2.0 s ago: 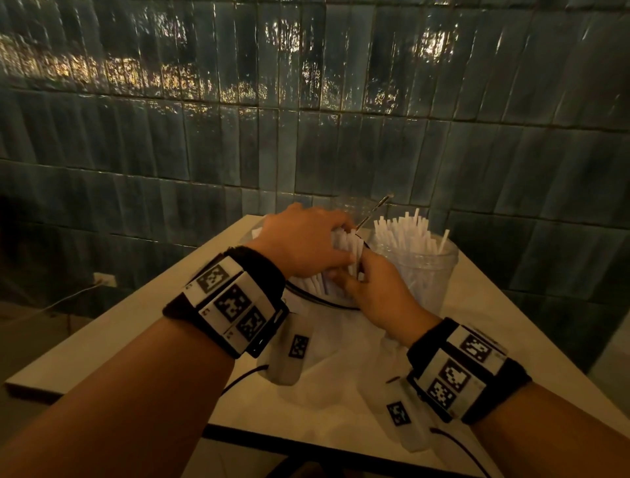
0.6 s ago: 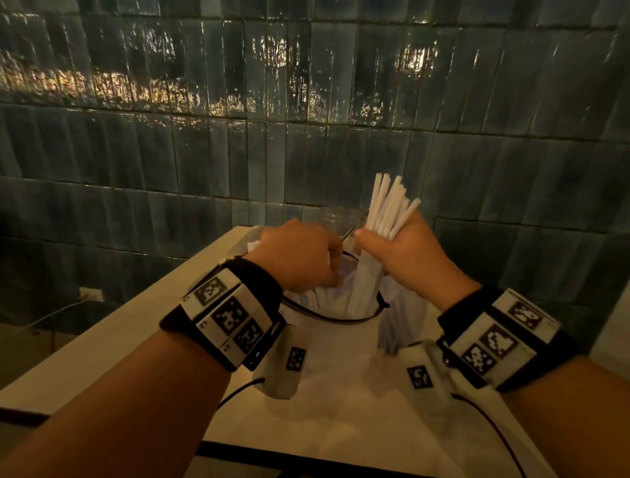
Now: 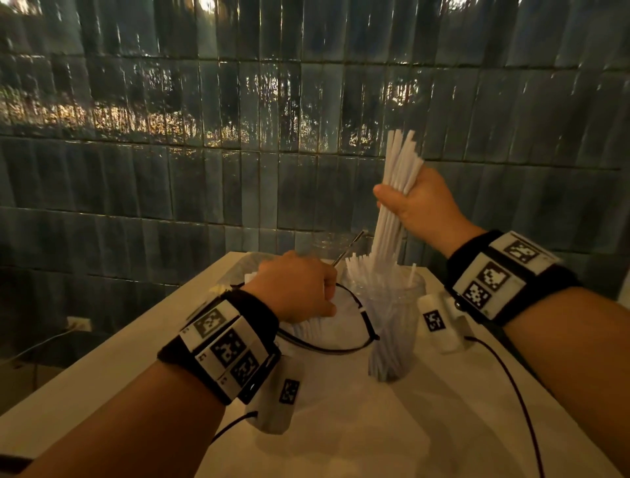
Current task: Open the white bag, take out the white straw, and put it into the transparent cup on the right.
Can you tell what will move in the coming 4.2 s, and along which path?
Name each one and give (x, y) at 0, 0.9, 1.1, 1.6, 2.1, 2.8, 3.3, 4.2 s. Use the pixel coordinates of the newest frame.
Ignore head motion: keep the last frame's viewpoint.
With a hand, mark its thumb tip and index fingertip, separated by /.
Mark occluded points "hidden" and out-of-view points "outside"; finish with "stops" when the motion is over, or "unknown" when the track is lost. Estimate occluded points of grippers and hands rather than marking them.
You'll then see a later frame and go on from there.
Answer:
white bag with black rim: (325, 367) (323, 368) (322, 369) (321, 369) (320, 367) (320, 367) (318, 368) (302, 370)
bunch of white straws: (392, 207) (352, 262) hidden hidden hidden hidden hidden hidden
left hand: (339, 307)/(329, 298) (337, 308)/(323, 301) (335, 310)/(320, 301) (336, 309)/(320, 300) (332, 309)/(318, 301) (334, 308)/(318, 300) (328, 307)/(313, 298) (317, 308)/(303, 298)
right hand: (374, 184)/(378, 182) (339, 229)/(341, 179) (336, 238)/(338, 214) (324, 232)/(325, 194) (357, 258)/(364, 270) (344, 260)/(356, 257) (339, 300)/(335, 306) (311, 328)/(310, 307)

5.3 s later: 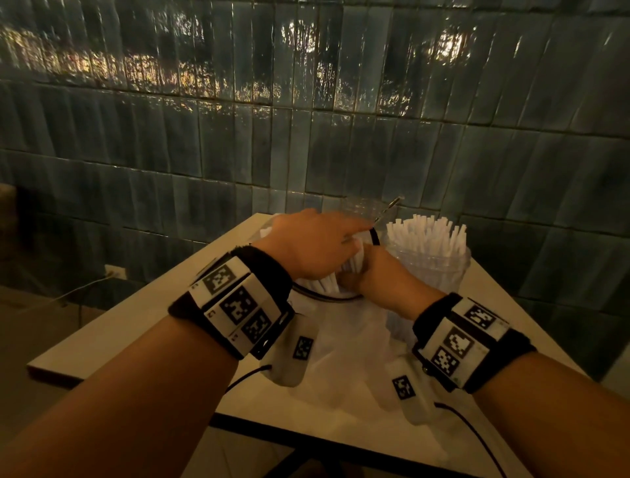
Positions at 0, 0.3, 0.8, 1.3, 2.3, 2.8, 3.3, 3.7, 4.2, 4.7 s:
white bag with black rim: (337, 327) (340, 328) (348, 327) (359, 322) stops
bunch of white straws: (352, 262) (360, 258) (375, 263) (411, 225) (444, 210) (425, 230) (415, 227) hidden hidden hidden
left hand: (358, 236)/(373, 219) (370, 267)/(368, 232) (370, 270)/(361, 250) (371, 265)/(358, 260) (377, 267)/(367, 265) stops
right hand: (333, 274)/(333, 259) (339, 284)/(337, 267) (355, 284)/(349, 259) (381, 221)/(386, 218) (424, 184)/(427, 180) (406, 219)/(416, 195) (403, 190)/(403, 145) (412, 216)/(413, 224) (398, 221)/(417, 204) (411, 216)/(416, 229)

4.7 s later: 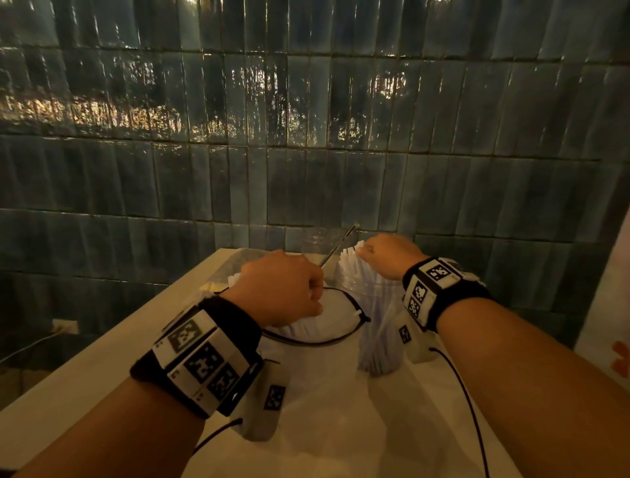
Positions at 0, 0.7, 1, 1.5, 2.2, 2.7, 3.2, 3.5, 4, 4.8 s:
white bag with black rim: (311, 361) (309, 360) (309, 359) (301, 362) (290, 366) (277, 365) (282, 364) (280, 365) (284, 368) (290, 363)
bunch of white straws: hidden hidden hidden hidden hidden hidden hidden hidden (301, 299) (327, 294)
left hand: (324, 304)/(315, 299) (322, 305)/(311, 299) (318, 301)/(307, 295) (312, 303)/(302, 295) (308, 303)/(303, 287) (288, 287)/(281, 266) (295, 279)/(297, 258) (298, 260)/(305, 253) (303, 315)/(297, 286) (287, 286)/(286, 291)
right hand: (358, 245)/(366, 256) (348, 241)/(347, 237) (335, 254)/(331, 243) (332, 326)/(326, 309) (294, 311)/(285, 281) (273, 308)/(269, 275) (274, 303)/(268, 294) (282, 305)/(292, 307) (288, 328)/(278, 311) (307, 313)/(302, 288)

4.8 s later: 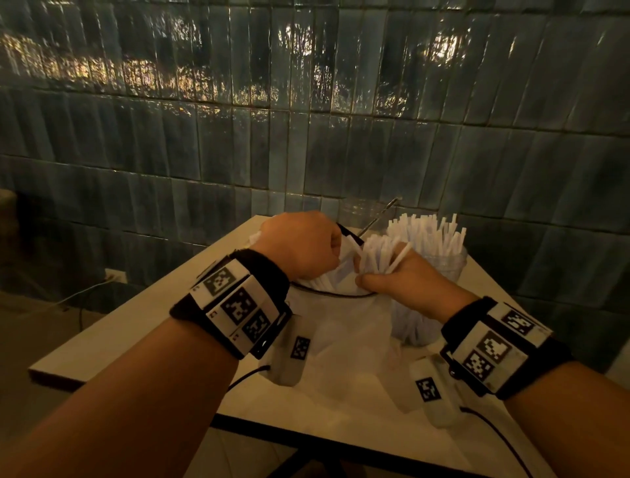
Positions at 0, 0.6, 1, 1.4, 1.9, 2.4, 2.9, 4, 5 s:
white bag with black rim: (335, 325) (349, 320) (352, 320) (347, 316) stops
bunch of white straws: (377, 261) (414, 205) (435, 171) (457, 154) (435, 207) (427, 216) (417, 228) hidden hidden
left hand: (336, 250)/(334, 255) (349, 255)/(347, 261) (353, 253)/(351, 260) (356, 254)/(355, 260) (354, 254)/(352, 262) (355, 255)/(352, 262) (352, 257)/(350, 260) stops
right hand: (354, 279)/(352, 253) (401, 185)/(404, 178) (418, 141)/(423, 135) (438, 123)/(445, 110) (423, 172)/(427, 160) (414, 185)/(420, 163) (419, 201)/(438, 171) (355, 201)/(382, 148) (402, 228)/(417, 245)

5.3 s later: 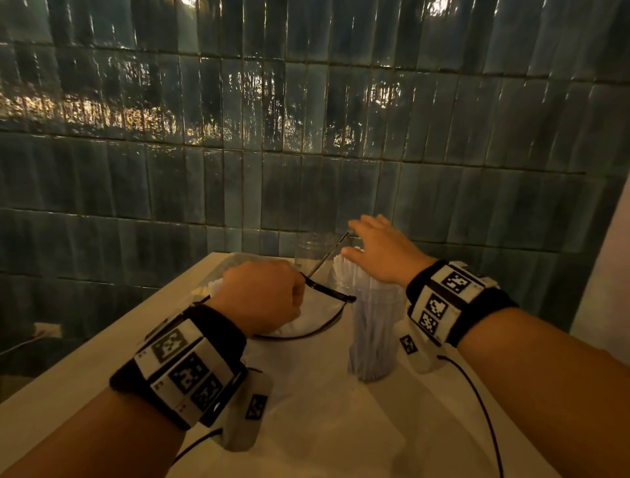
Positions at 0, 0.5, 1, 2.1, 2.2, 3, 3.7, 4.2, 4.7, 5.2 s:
white bag with black rim: (297, 362) (295, 361) (296, 362) (277, 377) (275, 376) (279, 378) (287, 375) (294, 374) (301, 370) (302, 370)
bunch of white straws: hidden hidden hidden hidden hidden (299, 299) (315, 301) (320, 303) (343, 277) (377, 202)
left hand: (301, 301)/(299, 305) (298, 302)/(296, 306) (299, 301)/(296, 306) (294, 299)/(287, 295) (296, 302)/(290, 286) (297, 281)/(307, 249) (295, 287)/(293, 290) (309, 317)/(298, 294) (314, 297)/(299, 297) (315, 296)/(307, 287)
right hand: (340, 248)/(349, 220) (352, 253)/(348, 227) (343, 260)/(347, 270) (256, 334)/(259, 310) (259, 330)/(262, 307) (279, 312)/(271, 295) (293, 322)/(290, 296) (297, 326)/(286, 292) (317, 271)/(316, 264) (358, 181)/(361, 176)

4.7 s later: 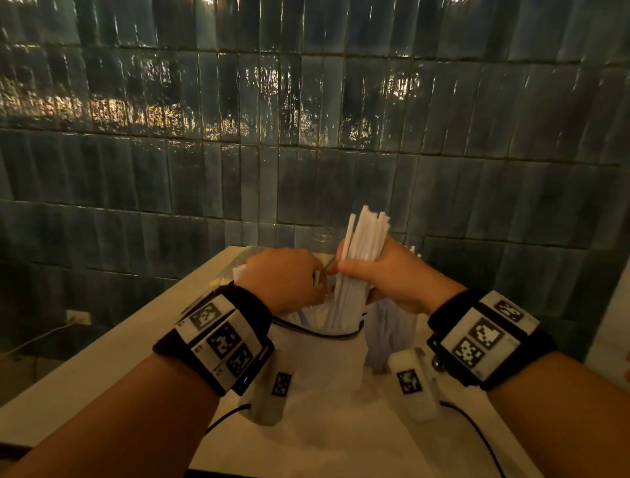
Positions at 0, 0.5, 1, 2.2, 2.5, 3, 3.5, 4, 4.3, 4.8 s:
bunch of white straws: (358, 268) (394, 193) (389, 241) hidden hidden hidden hidden hidden hidden hidden
left hand: (329, 288)/(314, 288) (331, 287)/(323, 278) (328, 289)/(318, 284) (322, 289)/(317, 287) stops
right hand: (333, 262)/(332, 255) (375, 172)/(378, 166) (369, 228)/(372, 225) (351, 218)/(345, 212) (366, 244)/(370, 258) (352, 226)/(351, 205) (375, 243)/(370, 246) (349, 254)/(363, 236) (357, 257)/(355, 251) (361, 254)/(359, 253)

